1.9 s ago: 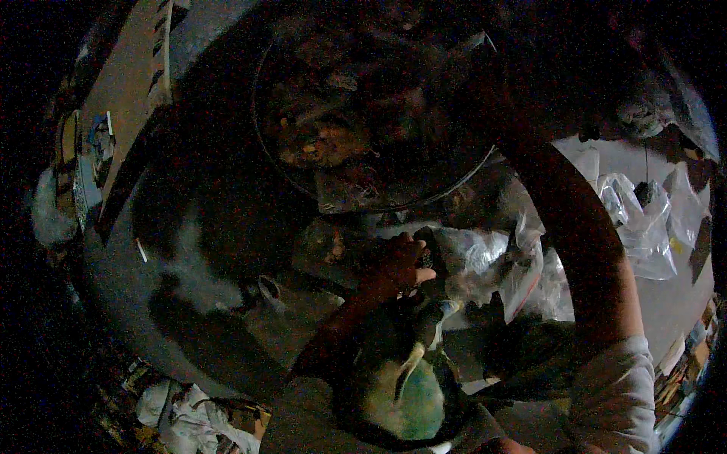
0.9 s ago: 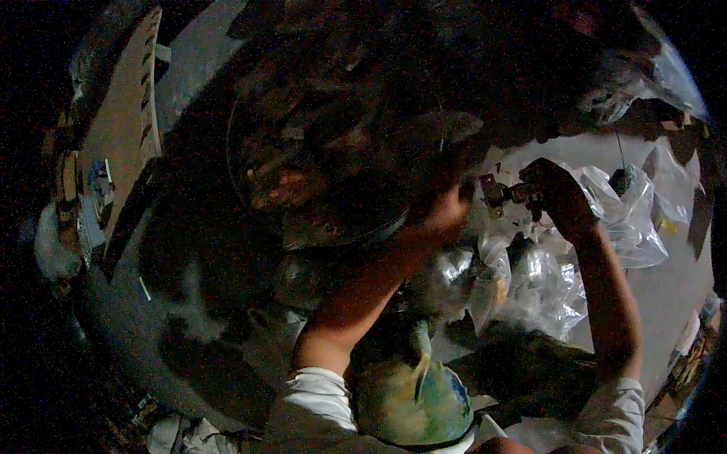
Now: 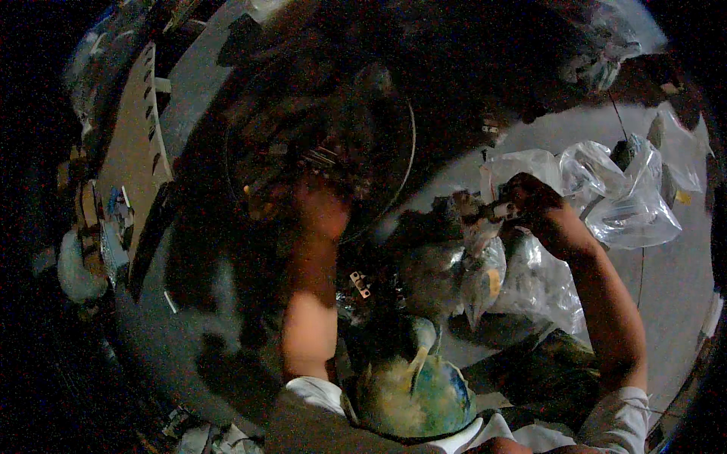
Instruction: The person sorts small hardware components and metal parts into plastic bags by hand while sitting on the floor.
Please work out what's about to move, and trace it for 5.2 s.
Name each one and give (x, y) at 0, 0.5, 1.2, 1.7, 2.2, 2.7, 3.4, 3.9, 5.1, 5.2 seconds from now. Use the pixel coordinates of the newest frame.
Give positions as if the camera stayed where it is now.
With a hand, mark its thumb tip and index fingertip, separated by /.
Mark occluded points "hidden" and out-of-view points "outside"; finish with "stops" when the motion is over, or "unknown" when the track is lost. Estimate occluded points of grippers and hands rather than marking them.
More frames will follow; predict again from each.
bunch of metal cabinet hinges: (332, 168) (432, 287) (385, 335) (384, 314) (413, 267) (421, 224) (369, 323) (346, 327) hidden hidden
clear plastic bag of hinges: (316, 285) (316, 285) (316, 285) (316, 285) (316, 285) (334, 308) (335, 327) (332, 332) (322, 345) (333, 340)
left hand: (322, 157)/(344, 145) (427, 308)/(438, 271) (392, 366)/(384, 349) (395, 326)/(390, 310) (302, 274)/(293, 270) (339, 314)/(319, 306) (371, 342)/(328, 329) (376, 338)/(338, 326) (366, 341)/(330, 329) (368, 339)/(335, 320)
right hand: (517, 197)/(507, 196) (431, 232)/(426, 205) (412, 138)/(405, 115) (407, 324)/(389, 286) (419, 275)/(405, 260) (414, 226)/(395, 196) (379, 324)/(359, 316) (376, 332)/(349, 322) (353, 340)/(338, 304) (368, 333)/(333, 313)

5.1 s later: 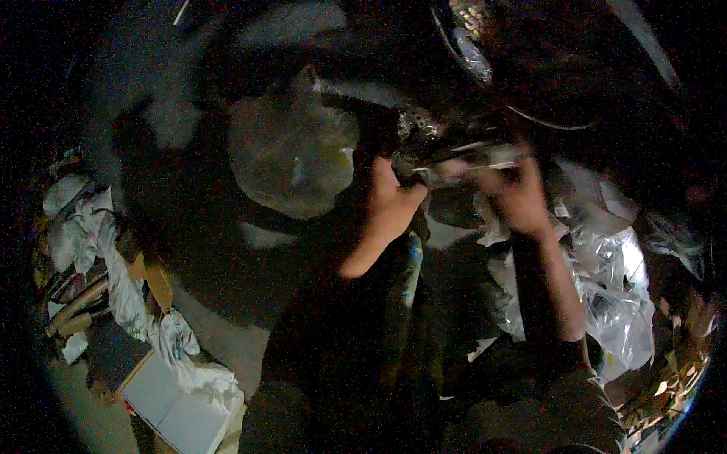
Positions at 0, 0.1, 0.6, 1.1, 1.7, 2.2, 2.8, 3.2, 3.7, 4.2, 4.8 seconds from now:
clear plastic bag of hinges: (411, 138) (426, 148) (406, 153) (410, 150) (410, 147) (413, 122) (391, 85) (394, 80) stops
small clear packet of hardware: hidden hidden hidden hidden hidden hidden hidden hidden hidden (599, 272) (596, 288)
left hand: (420, 186)/(393, 139) (423, 186)/(404, 136) (390, 184)/(363, 128) (397, 179)/(368, 125) (409, 177)/(378, 121) (408, 148)/(379, 94) (384, 102)/(356, 71) (452, 179)/(461, 162) (449, 177)/(453, 163) (436, 164)/(437, 154) (460, 157)/(456, 149)
right hand: (462, 170)/(476, 126) (454, 180)/(460, 126) (513, 121)/(519, 109) (526, 132)/(530, 120) (485, 137)/(483, 123) (573, 175)/(570, 160) (581, 242)/(578, 231) (597, 195)/(594, 181) (628, 206)/(622, 184) (617, 277)/(609, 276) (615, 290)/(604, 281)

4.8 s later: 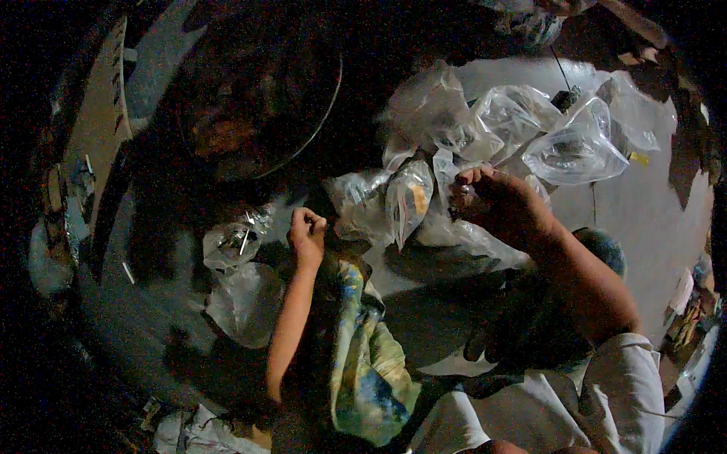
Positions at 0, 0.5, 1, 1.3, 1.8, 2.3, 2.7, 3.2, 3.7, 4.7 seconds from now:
small clear packet of hardware: (463, 195) (470, 197) (474, 212) (474, 210) (479, 212) (486, 210) (489, 205) (486, 205) (490, 206) (482, 221)
few small dark screws: hidden (369, 197) (367, 189) (363, 190) (355, 180) hidden hidden hidden hidden hidden
left hand: (321, 217)/(315, 215) (383, 210)/(384, 185) (379, 192)/(375, 177) (377, 189)/(370, 179) (368, 173)/(358, 171) (355, 98)/(365, 98) (337, 90)/(367, 89) (332, 92)/(365, 92) (339, 146)/(336, 152) (384, 176)/(381, 174)
right hand: (489, 167)/(466, 179) (491, 172)/(475, 185) (497, 186)/(480, 197) (497, 185)/(482, 194) (499, 187)/(487, 198) (504, 199)/(494, 200) (511, 187)/(494, 190) (507, 186)/(492, 190) (510, 188)/(494, 191) (483, 209)/(483, 212)

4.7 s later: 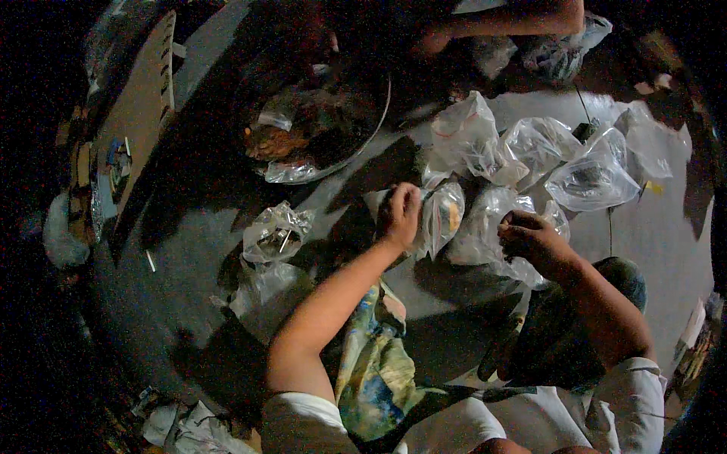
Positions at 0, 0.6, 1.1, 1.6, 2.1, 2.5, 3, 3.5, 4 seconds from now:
small clear packet of hardware: (505, 236) (526, 249) (497, 237) (500, 242) (527, 261) (480, 229) (537, 180) (562, 178) (551, 193)
left hand: (418, 193)/(416, 192) (375, 159)/(380, 139) (391, 142)/(395, 140) (406, 129)/(408, 122) (393, 121)/(383, 115) (406, 228)/(397, 225) (431, 190)/(422, 179) (424, 137)/(439, 122) (448, 134)/(455, 113)
right hand: (506, 225)/(507, 228) (529, 234)/(529, 240) (500, 230)/(500, 237) (508, 236)/(508, 243) (531, 249)/(533, 256) (482, 233)/(485, 229) (543, 182)/(538, 172) (568, 175)/(563, 168) (557, 190)/(552, 183)

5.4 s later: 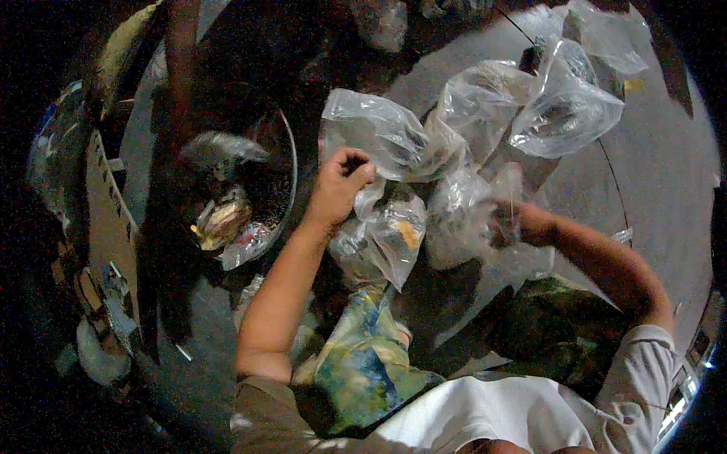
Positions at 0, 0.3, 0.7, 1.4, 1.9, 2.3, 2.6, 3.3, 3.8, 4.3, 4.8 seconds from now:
clear zip bag full of dark screws: hidden hidden hidden hidden hidden hidden hidden (247, 132) (280, 190) (279, 200) (274, 197)
crumpled clear bag of small parts: (483, 216) (488, 207) (519, 208) stops
left hand: (371, 167)/(366, 162) (385, 185)/(380, 176) (390, 206)/(384, 194) (253, 157)/(244, 159) (285, 160)/(264, 153) (303, 185)/(290, 169) (291, 146)/(272, 142) (262, 127)/(242, 118) (297, 210)/(276, 173) (270, 225)/(264, 178) (277, 225)/(260, 177)
right hand: (494, 237)/(485, 224) (497, 237)/(485, 205) (538, 181)/(538, 177) (482, 164)/(479, 152) (521, 202)/(517, 192) (453, 209)/(453, 200) (447, 201)/(447, 192) (438, 204)/(437, 196) (319, 222)/(317, 175) (331, 231)/(324, 180) (330, 227)/(317, 179)

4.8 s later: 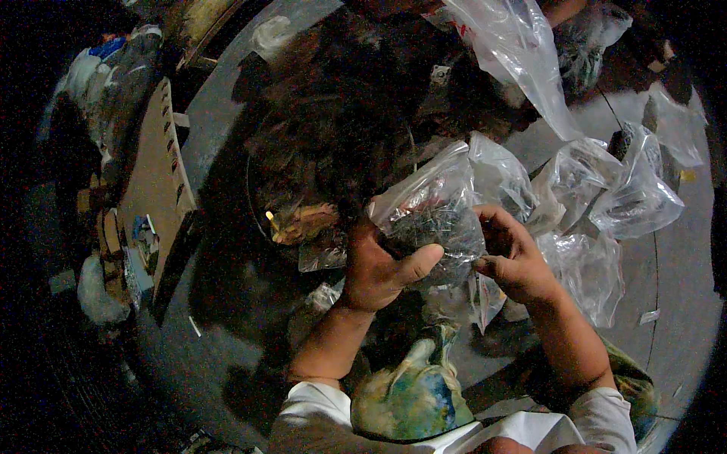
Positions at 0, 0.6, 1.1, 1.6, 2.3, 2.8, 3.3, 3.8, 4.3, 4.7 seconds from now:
clear zip bag full of dark screws: (429, 221) (433, 227) (451, 228) (445, 226) (450, 171) (444, 144) (398, 115) (403, 120) outside hidden
left hand: (441, 254)/(421, 196) (444, 252)/(427, 201) (415, 214)/(423, 209) (442, 224)/(436, 214) (451, 172)/(456, 175) (430, 144)/(440, 140) (370, 115)/(394, 104) (384, 114)/(401, 103) (337, 65)/(324, 47) (337, 118)/(323, 121)
right hand: (480, 267)/(465, 216) (486, 239)/(457, 222) (489, 222)/(454, 221) (479, 239)/(468, 221) (518, 207)/(525, 178) (515, 214)/(521, 188) (511, 218)/(518, 191) (512, 219)/(517, 192) (518, 218)/(523, 191) (522, 230)/(526, 203)

